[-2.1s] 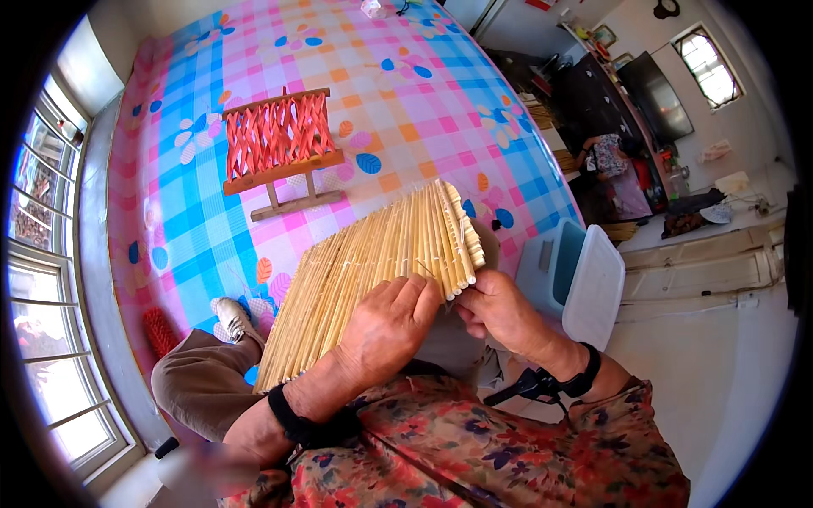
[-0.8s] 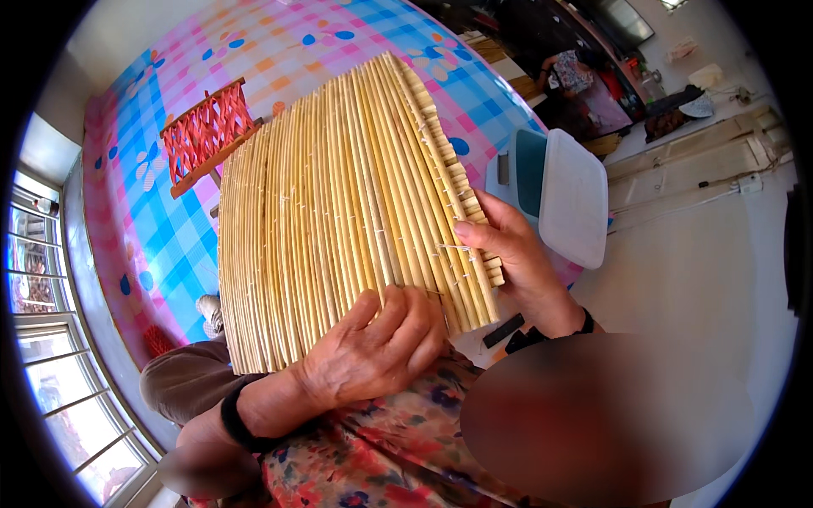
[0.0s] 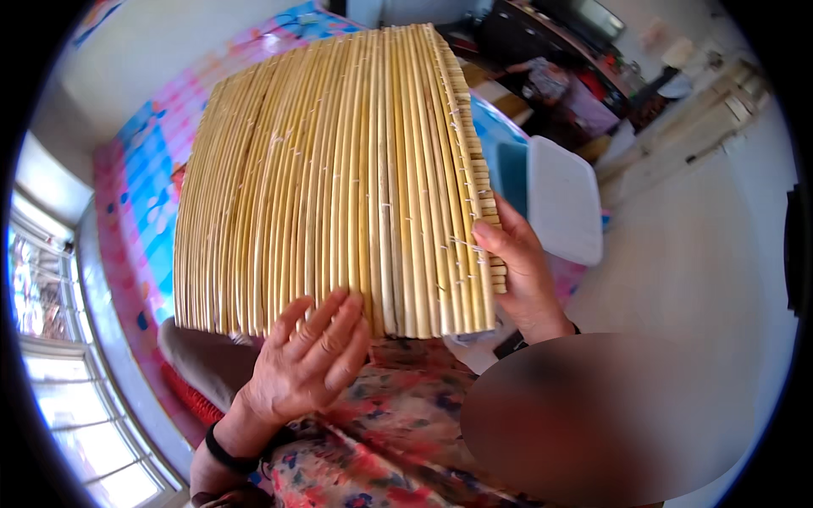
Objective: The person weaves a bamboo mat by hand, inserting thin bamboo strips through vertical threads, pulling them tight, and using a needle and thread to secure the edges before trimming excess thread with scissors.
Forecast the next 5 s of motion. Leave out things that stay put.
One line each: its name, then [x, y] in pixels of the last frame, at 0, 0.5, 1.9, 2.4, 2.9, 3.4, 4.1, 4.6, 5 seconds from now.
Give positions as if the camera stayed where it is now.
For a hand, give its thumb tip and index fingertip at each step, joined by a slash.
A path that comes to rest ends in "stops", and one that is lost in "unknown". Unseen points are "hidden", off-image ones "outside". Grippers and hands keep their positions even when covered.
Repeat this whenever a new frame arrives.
bamboo stick mat: [333, 184] [163, 254] [151, 270] [141, 277] [136, 286] [132, 301] stops
needle with thread: hidden hidden [217, 246] hidden hidden hidden [137, 269] [113, 289] hidden
left hand: [355, 356]/[366, 337] [190, 324]/[182, 301] [178, 326]/[170, 308] [193, 323]/[186, 300] [189, 324]/[182, 308] [182, 331]/[173, 316] [178, 329]/[162, 311] [176, 329]/[166, 312] [170, 335]/[158, 317]
right hand: [480, 226]/[461, 190] [217, 228]/[217, 226] [217, 266]/[218, 249] [185, 282]/[184, 274] [176, 300]/[180, 293] [167, 305]/[170, 297] [126, 245]/[133, 260] [111, 285]/[121, 293] [137, 282]/[140, 284]

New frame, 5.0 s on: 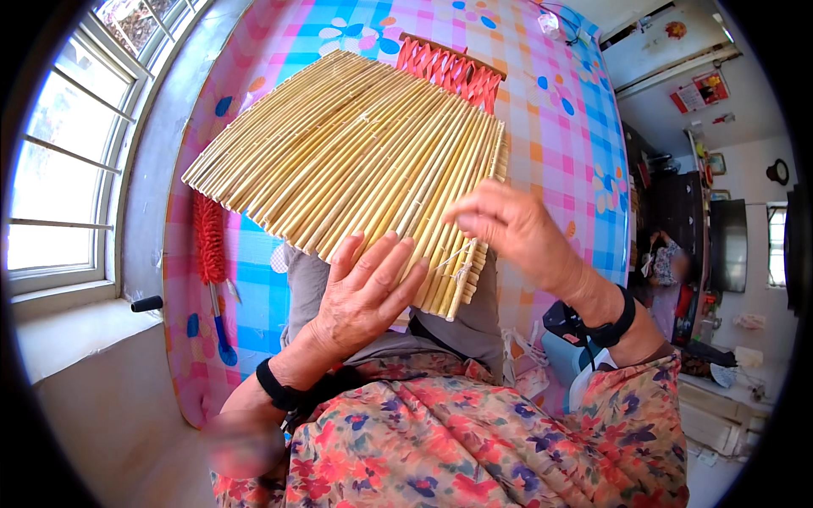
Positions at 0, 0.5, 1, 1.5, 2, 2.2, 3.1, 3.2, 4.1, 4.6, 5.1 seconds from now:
bamboo stick mat: [362, 163] [355, 165] [355, 169] [356, 170] [351, 171] [350, 174] [354, 168] [352, 170] [319, 203] [554, 474] [541, 270]
left hand: [401, 288]/[419, 263] [376, 266]/[383, 250] [374, 261]/[381, 250] [376, 261]/[383, 250] [374, 261]/[379, 250] [373, 263]/[378, 252] [378, 256]/[384, 243] [376, 260]/[383, 247] [334, 305]/[330, 300] [606, 502]/[683, 505] [568, 367]/[621, 347]
right hand: [464, 213]/[452, 210] [454, 264]/[439, 259] [454, 261]/[440, 256] [455, 262]/[442, 257] [452, 265]/[449, 259] [452, 264]/[441, 258] [453, 255]/[439, 251] [451, 263]/[447, 259] [555, 257]/[569, 183] [577, 436]/[600, 419] [505, 407]/[519, 377]

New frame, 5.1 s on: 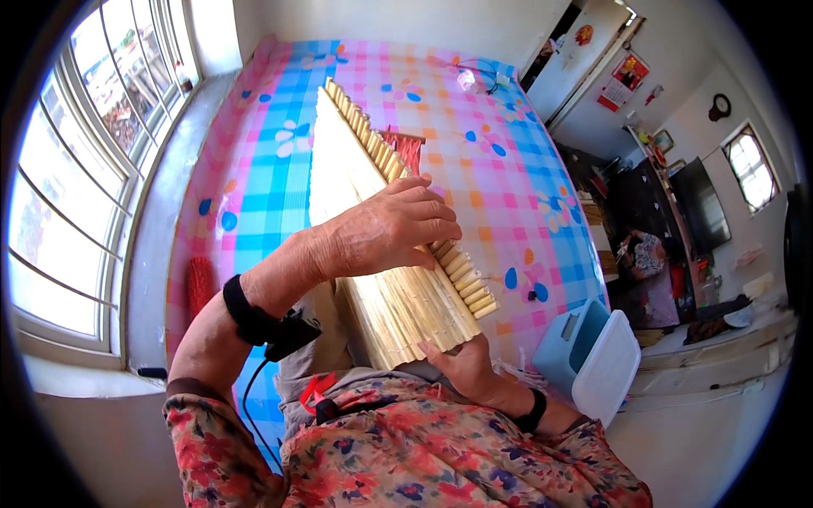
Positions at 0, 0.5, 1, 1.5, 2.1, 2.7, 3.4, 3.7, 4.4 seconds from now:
bamboo stick mat: [379, 210] [306, 213] [284, 234] [297, 233] [308, 239] [310, 233] stops
left hand: [426, 267]/[457, 234] [351, 252]/[371, 209] [327, 245]/[335, 219] [341, 240]/[337, 224] [354, 242]/[350, 228] [357, 237]/[358, 222] [354, 237]/[355, 222] [353, 230]/[351, 218] [350, 228]/[346, 217]
right hand: [423, 344]/[427, 316] [439, 284]/[433, 275] [378, 274]/[366, 264] [362, 278]/[354, 262] [381, 276]/[373, 265] [389, 268]/[372, 260] [402, 268]/[394, 263] [397, 266]/[385, 258] [391, 262]/[381, 256]

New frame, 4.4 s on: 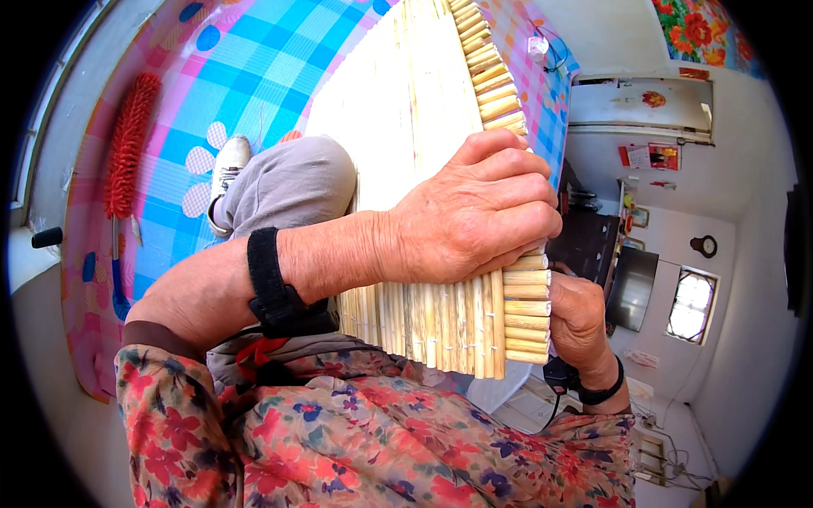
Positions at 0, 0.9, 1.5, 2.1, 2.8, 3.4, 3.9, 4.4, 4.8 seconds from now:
bamboo stick mat: [417, 159] [408, 157] [457, 129] [658, 156] [643, 165] [636, 180] [629, 168] [671, 189] [565, 227]
needle with thread: hidden hidden hidden hidden hidden hidden hidden [623, 285] [637, 274]
left hand: [523, 237]/[549, 230] [524, 241]/[543, 223] [567, 232]/[566, 217] [662, 294]/[637, 272] [633, 324]/[635, 300] [617, 349]/[625, 325] [610, 363]/[621, 341] [640, 286]/[654, 270] [516, 296]/[610, 270]
right hand: [524, 306]/[526, 299] [509, 290]/[501, 267] [539, 270]/[528, 255] [615, 279]/[599, 278] [609, 306]/[598, 298] [596, 327]/[581, 310] [577, 344]/[564, 331] [620, 301]/[610, 309] [628, 294]/[623, 286]

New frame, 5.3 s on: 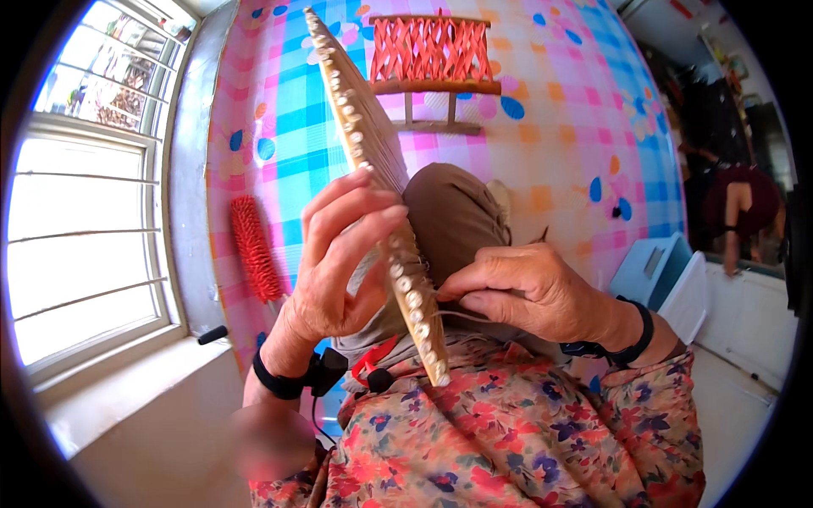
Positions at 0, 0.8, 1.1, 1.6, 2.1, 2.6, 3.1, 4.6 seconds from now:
bamboo stick mat: [379, 171] [433, 175] [430, 172] [433, 166] [445, 182] [444, 175] [424, 194] [320, 265]
needle with thread: [460, 314] [468, 277] [466, 272] [471, 269] [481, 301] [481, 292] [468, 303] hidden
left hand: [369, 258]/[396, 210] [434, 241]/[397, 194] [429, 246]/[392, 188] [431, 240]/[394, 179] [441, 256]/[408, 196] [444, 254]/[408, 196] [410, 251]/[424, 202] [363, 318]/[369, 288]
right hand: [471, 301]/[452, 286] [487, 284]/[466, 265] [482, 277]/[461, 259] [487, 267]/[464, 255] [499, 296]/[469, 284] [498, 286]/[470, 276] [493, 302]/[467, 290] [447, 331]/[431, 325]

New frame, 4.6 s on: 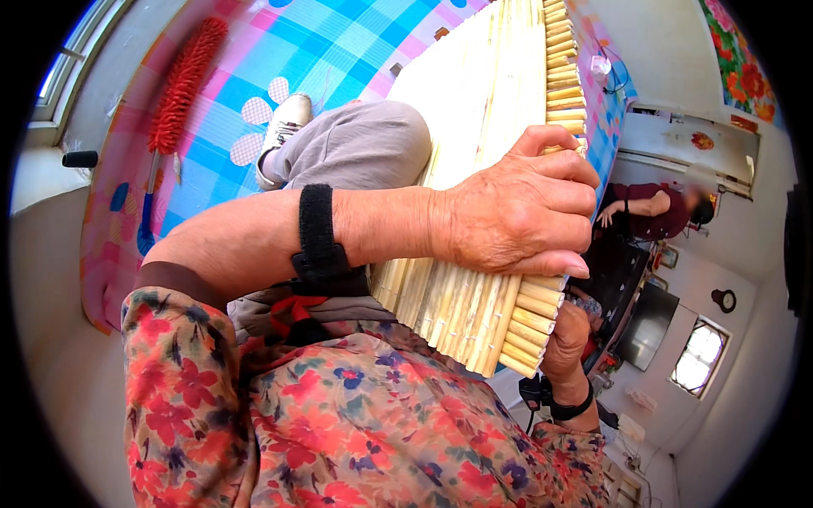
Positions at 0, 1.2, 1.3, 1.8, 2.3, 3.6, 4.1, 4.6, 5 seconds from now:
bamboo stick mat: [476, 159] [488, 157] [486, 157] [472, 144] [539, 138] [615, 157] [612, 155] [613, 152] [622, 144]
left hand: [578, 281]/[572, 246] [584, 276]/[569, 240] [583, 273]/[561, 243] [574, 244]/[558, 220] [595, 281]/[573, 249] [667, 148]/[596, 157] [663, 137]/[598, 154] [661, 131]/[594, 147] [668, 138]/[601, 150]
right hand: [518, 318]/[517, 307] [530, 302]/[514, 282] [531, 302]/[514, 279] [532, 276]/[519, 252] [530, 298]/[526, 281] [577, 267]/[586, 243] [567, 266]/[577, 242] [570, 261]/[579, 233] [583, 275]/[585, 248]

